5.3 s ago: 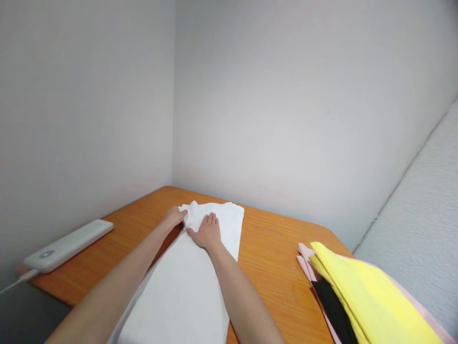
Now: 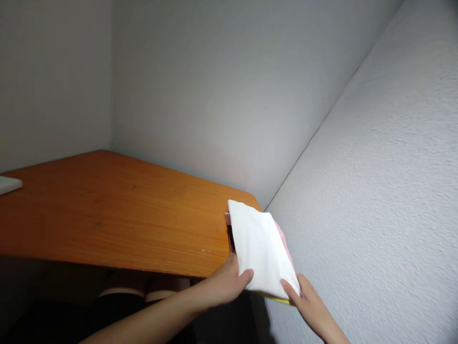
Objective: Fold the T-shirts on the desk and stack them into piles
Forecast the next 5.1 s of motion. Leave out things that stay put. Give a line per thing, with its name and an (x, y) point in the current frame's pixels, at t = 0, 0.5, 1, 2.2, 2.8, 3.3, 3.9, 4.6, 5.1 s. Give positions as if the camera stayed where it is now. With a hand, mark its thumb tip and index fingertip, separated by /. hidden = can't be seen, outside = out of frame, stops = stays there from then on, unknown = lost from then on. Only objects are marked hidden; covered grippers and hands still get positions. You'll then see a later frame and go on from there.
white T-shirt: (261, 250) (231, 243) hidden (35, 141) (41, 154) stops
stack of folded T-shirts with a yellow one: (272, 296) hidden hidden (75, 142) (78, 153) stops
black T-shirt with round white logo: hidden hidden hidden (92, 135) (91, 127) (187, 228) (220, 250) (205, 263) (168, 313)
pink T-shirt: (283, 239) (279, 246) hidden (92, 150) (96, 148) stops
left hand: (254, 273)/(251, 245) (211, 291)/(227, 252) (77, 202)/(86, 194) (78, 209)/(81, 199) (80, 211)/(83, 199) (84, 211)/(85, 201) (150, 242)/(164, 231) (193, 281)/(178, 297) (55, 194)/(79, 193)

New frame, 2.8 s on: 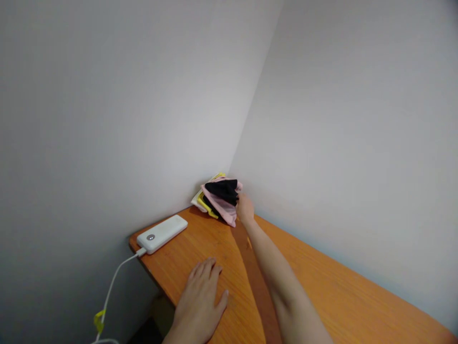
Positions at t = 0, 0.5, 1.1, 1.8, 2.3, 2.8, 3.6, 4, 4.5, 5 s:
black T-shirt with round white logo: (224, 190) outside outside outside hidden outside outside outside outside outside
left hand: (224, 291)/(221, 268) (228, 292)/(223, 273) outside unknown
right hand: (240, 200)/(237, 199) outside unknown

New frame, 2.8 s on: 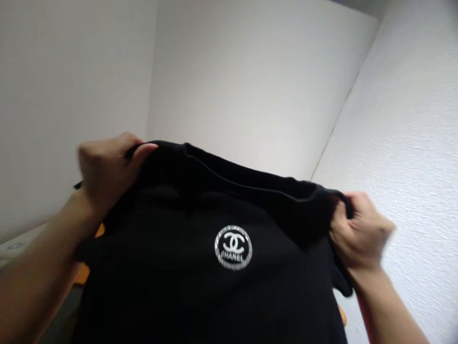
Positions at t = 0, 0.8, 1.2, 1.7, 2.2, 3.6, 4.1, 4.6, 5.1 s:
black T-shirt with round white logo: (215, 263) (204, 266) (205, 263) (205, 261) (207, 263) (170, 257) stops
right hand: (331, 201)/(327, 198) (234, 225)/(240, 218) (234, 222)/(239, 215) (262, 217)/(266, 221) (263, 210)/(265, 211) (164, 224)/(174, 213) (130, 297)/(143, 267) (102, 327)/(122, 287) (137, 285)/(141, 278)

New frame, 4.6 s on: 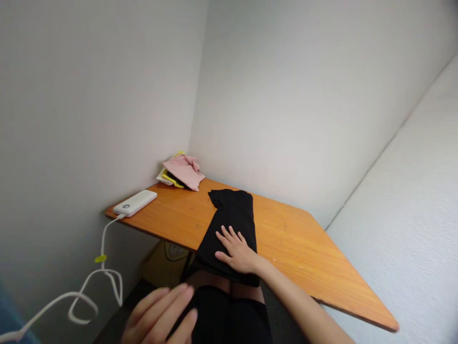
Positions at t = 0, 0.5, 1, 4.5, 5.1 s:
black T-shirt with round white logo: (233, 229) (233, 229) (234, 230) (262, 230) (259, 220)
left hand: (180, 313)/(192, 298) (196, 251)/(192, 258) (210, 252)/(202, 265) (230, 217)/(231, 216) (249, 225)/(245, 214)
right hand: (216, 253)/(216, 233) (228, 232)/(228, 228) (236, 226)/(235, 212) (284, 236)/(278, 241) (253, 229)/(260, 217)

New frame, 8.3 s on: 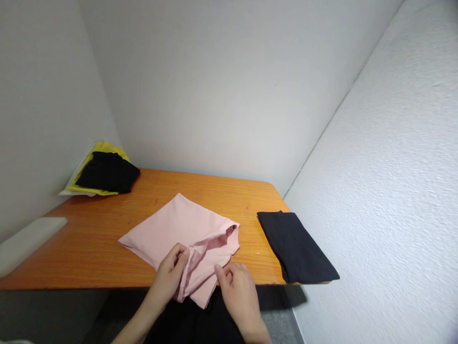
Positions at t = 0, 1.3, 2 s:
pink T-shirt: (186, 244) hidden (265, 179)
left hand: (191, 251)/(187, 262) outside (211, 176)/(206, 173)
right hand: (220, 265)/(225, 282) outside (283, 184)/(282, 180)

